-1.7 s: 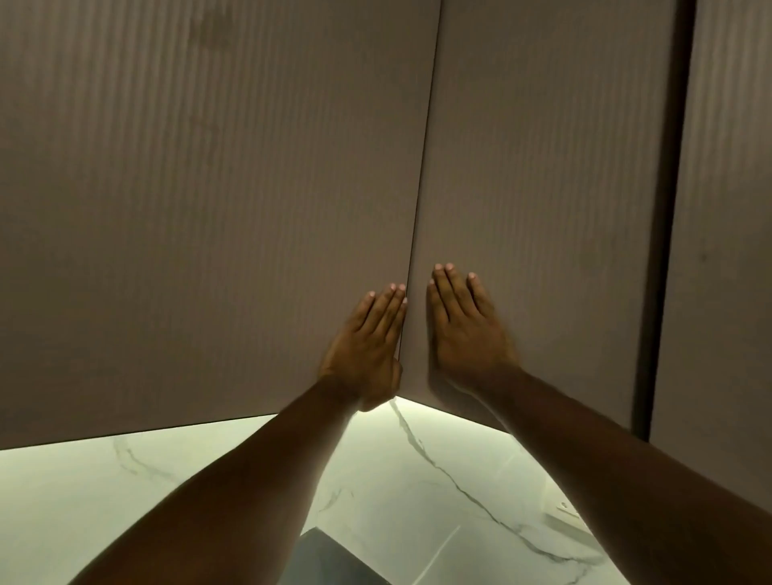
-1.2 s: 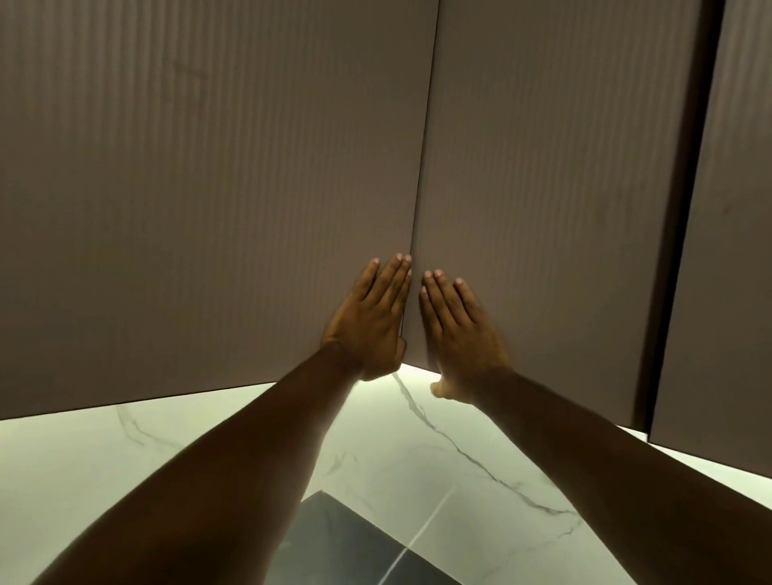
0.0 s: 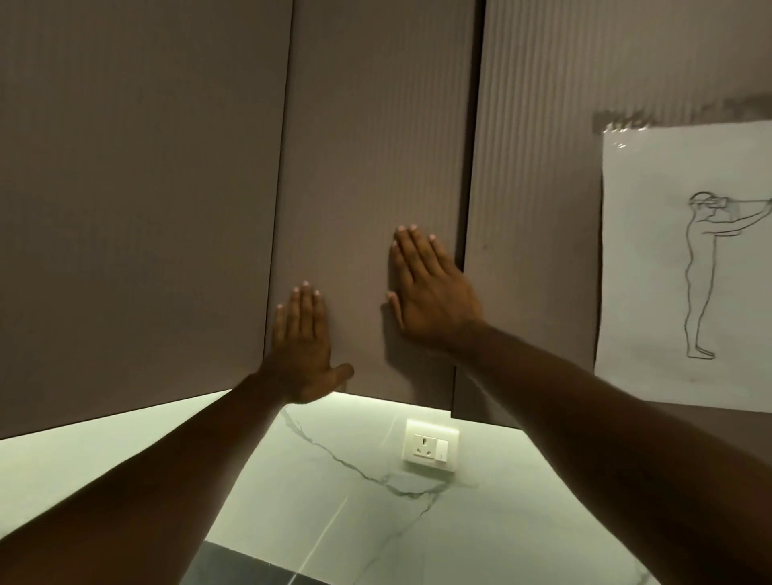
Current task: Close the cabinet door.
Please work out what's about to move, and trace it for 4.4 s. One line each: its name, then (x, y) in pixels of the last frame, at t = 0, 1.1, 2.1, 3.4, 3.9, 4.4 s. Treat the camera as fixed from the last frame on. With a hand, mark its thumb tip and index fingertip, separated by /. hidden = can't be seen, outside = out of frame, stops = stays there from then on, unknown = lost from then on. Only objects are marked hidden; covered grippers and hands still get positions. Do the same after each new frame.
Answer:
left hand: (357, 364)/(316, 290) (491, 354)/(488, 318) outside unknown
right hand: (387, 288)/(398, 236) (570, 279)/(585, 211) (135, 346)/(174, 259) unknown

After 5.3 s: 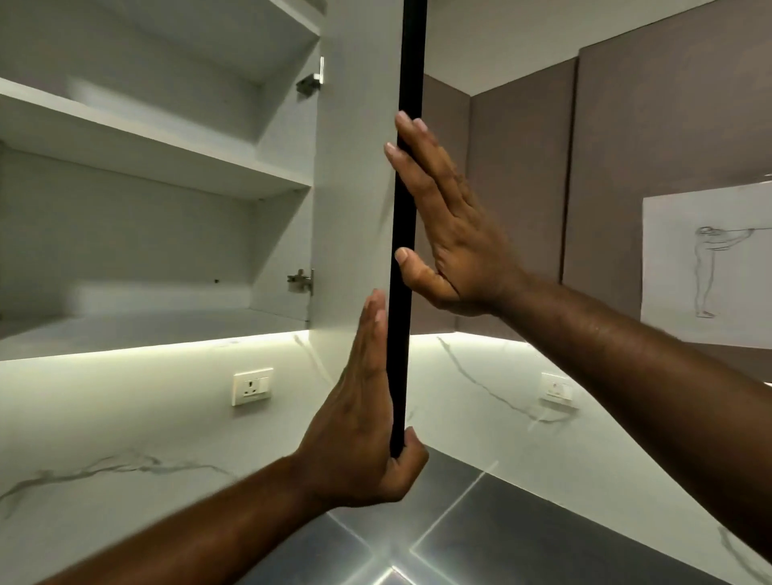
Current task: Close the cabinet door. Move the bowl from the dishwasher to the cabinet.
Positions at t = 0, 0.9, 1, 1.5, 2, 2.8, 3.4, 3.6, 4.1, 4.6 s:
brown ribbed cabinet door with white inside: (368, 157) (483, 219) (482, 223) (449, 266) (375, 252) stops
left hand: (418, 422)/(386, 306) (566, 369)/(555, 311) (569, 367)/(557, 311) (572, 366)/(557, 317) (606, 519)/(586, 445) outside unknown
right hand: (391, 236)/(398, 147) (551, 261)/(573, 207) (553, 263)/(573, 212) (557, 279)/(574, 239) (655, 429)/(681, 387) outside unknown

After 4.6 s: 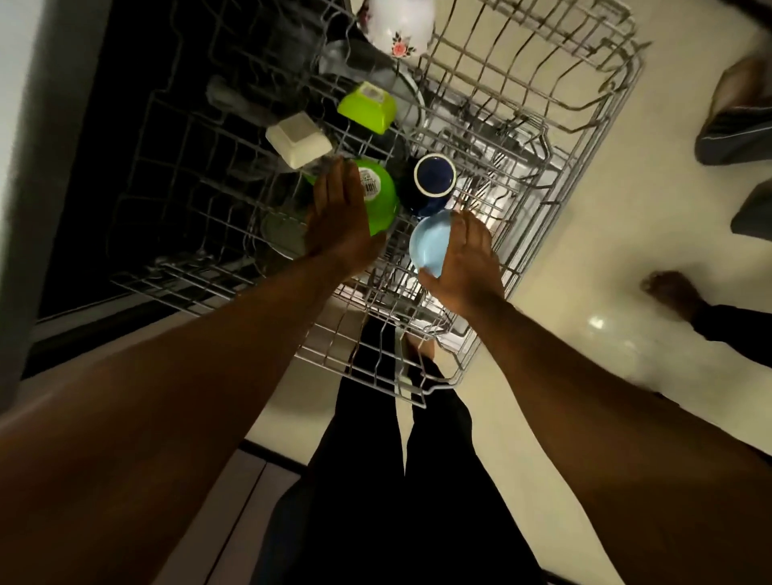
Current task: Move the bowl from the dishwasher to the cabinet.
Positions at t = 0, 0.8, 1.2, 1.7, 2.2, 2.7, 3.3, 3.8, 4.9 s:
round green bowl: (367, 197) (346, 224) (301, 327) outside outside hidden hidden hidden hidden
light blue bowl: (439, 244) (435, 253) (435, 305) (325, 491) outside outside hidden hidden hidden
left hand: (387, 228)/(345, 159) (372, 257)/(313, 185) (347, 359)/(240, 295) outside outside unknown
right hand: (420, 270)/(458, 215) (423, 290)/(455, 216) (426, 350)/(459, 256) (351, 544)/(310, 465) outside unknown

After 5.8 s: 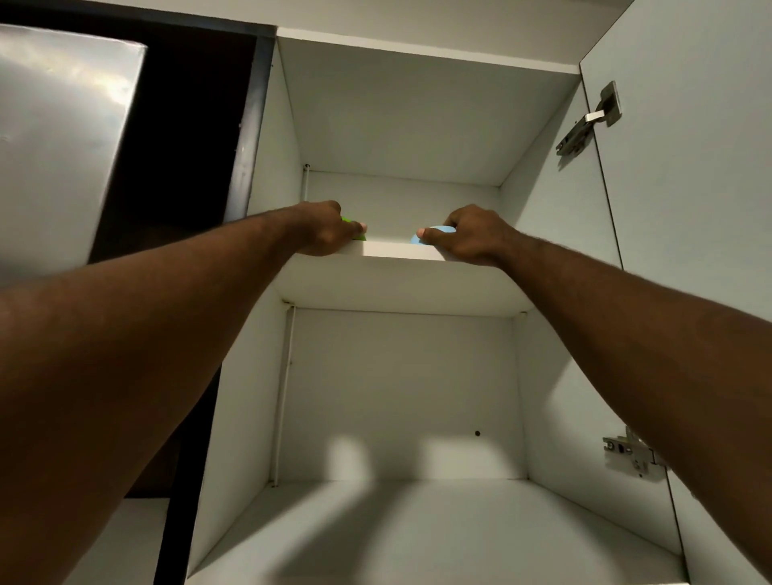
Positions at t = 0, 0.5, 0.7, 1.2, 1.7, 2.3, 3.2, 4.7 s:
left hand: (364, 223)/(337, 223) (354, 231)/(328, 218) (347, 227)/(326, 232) (365, 221)/(335, 193) (387, 271)/(369, 217) (561, 542)/(491, 411) unknown
right hand: (419, 231)/(448, 250) (445, 244)/(417, 242) (442, 240)/(428, 226) (448, 231)/(460, 231) (511, 276)/(525, 237) (638, 459)/(647, 387) unknown

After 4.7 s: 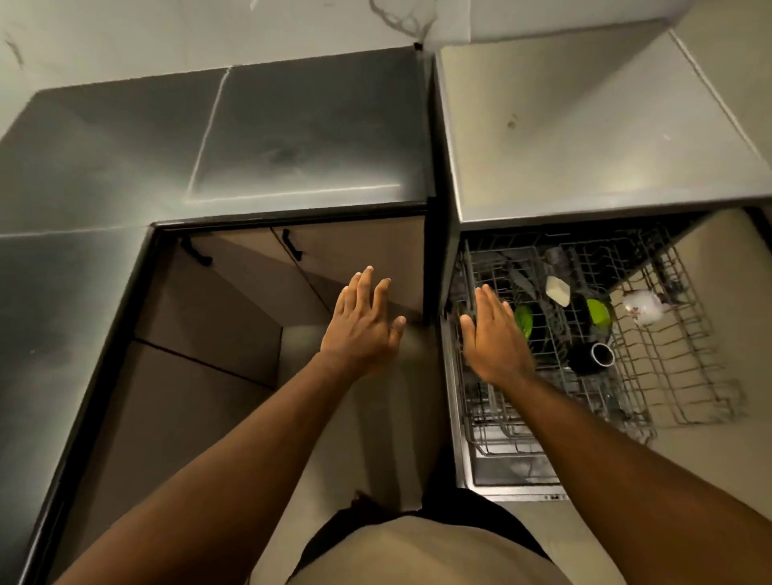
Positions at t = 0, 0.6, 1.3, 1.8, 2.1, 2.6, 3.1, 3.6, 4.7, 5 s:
small square cream bowl: (557, 291) (557, 291) (557, 291) (559, 291) (560, 292) (562, 292) (540, 262) (396, 168) hidden hidden
small square lime green bowl: (598, 312) (598, 312) (598, 312) (596, 309) (594, 309) (607, 297) (615, 276) (489, 181) hidden hidden
left hand: (402, 314)/(385, 274) (536, 299)/(526, 266) (565, 301)/(556, 287) unknown
right hand: (466, 314)/(482, 287) (580, 321)/(601, 307) (602, 315)/(619, 316) (590, 307)/(609, 311) (588, 308)/(604, 313) (596, 305)/(625, 302) (603, 281)/(639, 277) (481, 199)/(511, 163) unknown

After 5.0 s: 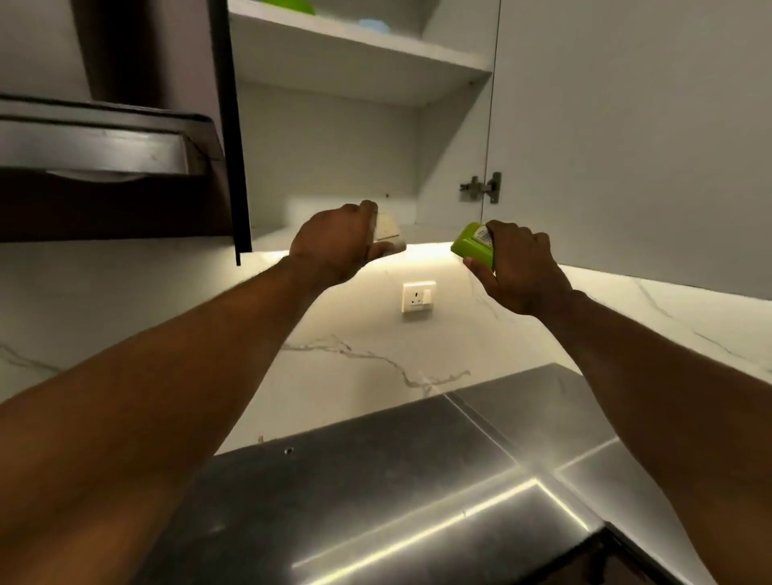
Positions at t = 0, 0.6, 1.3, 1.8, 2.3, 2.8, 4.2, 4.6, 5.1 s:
small square cream bowl: (386, 234) (415, 91) (443, 28) (441, 41) (439, 42) (431, 44) hidden hidden hidden
small square lime green bowl: (474, 245) (481, 129) (481, 45) (470, 37) (459, 43) (454, 47) (461, 51) stops
left hand: (396, 242)/(368, 211) (422, 103)/(393, 73) (446, 29)/outside (442, 31)/(426, 20) (439, 30)/(419, 44) (429, 33)/(406, 41) (425, 28)/(418, 34) (431, 31)/(416, 25) (429, 55)/(422, 15)
right hand: (469, 258)/(492, 233) (479, 139)/(490, 115) (476, 59)/(490, 30) (468, 51)/(475, 21) (462, 50)/(466, 34) (458, 46)/(460, 47) (469, 50)/(465, 35) (486, 35)/(480, 7) (502, 54)/(501, 40)

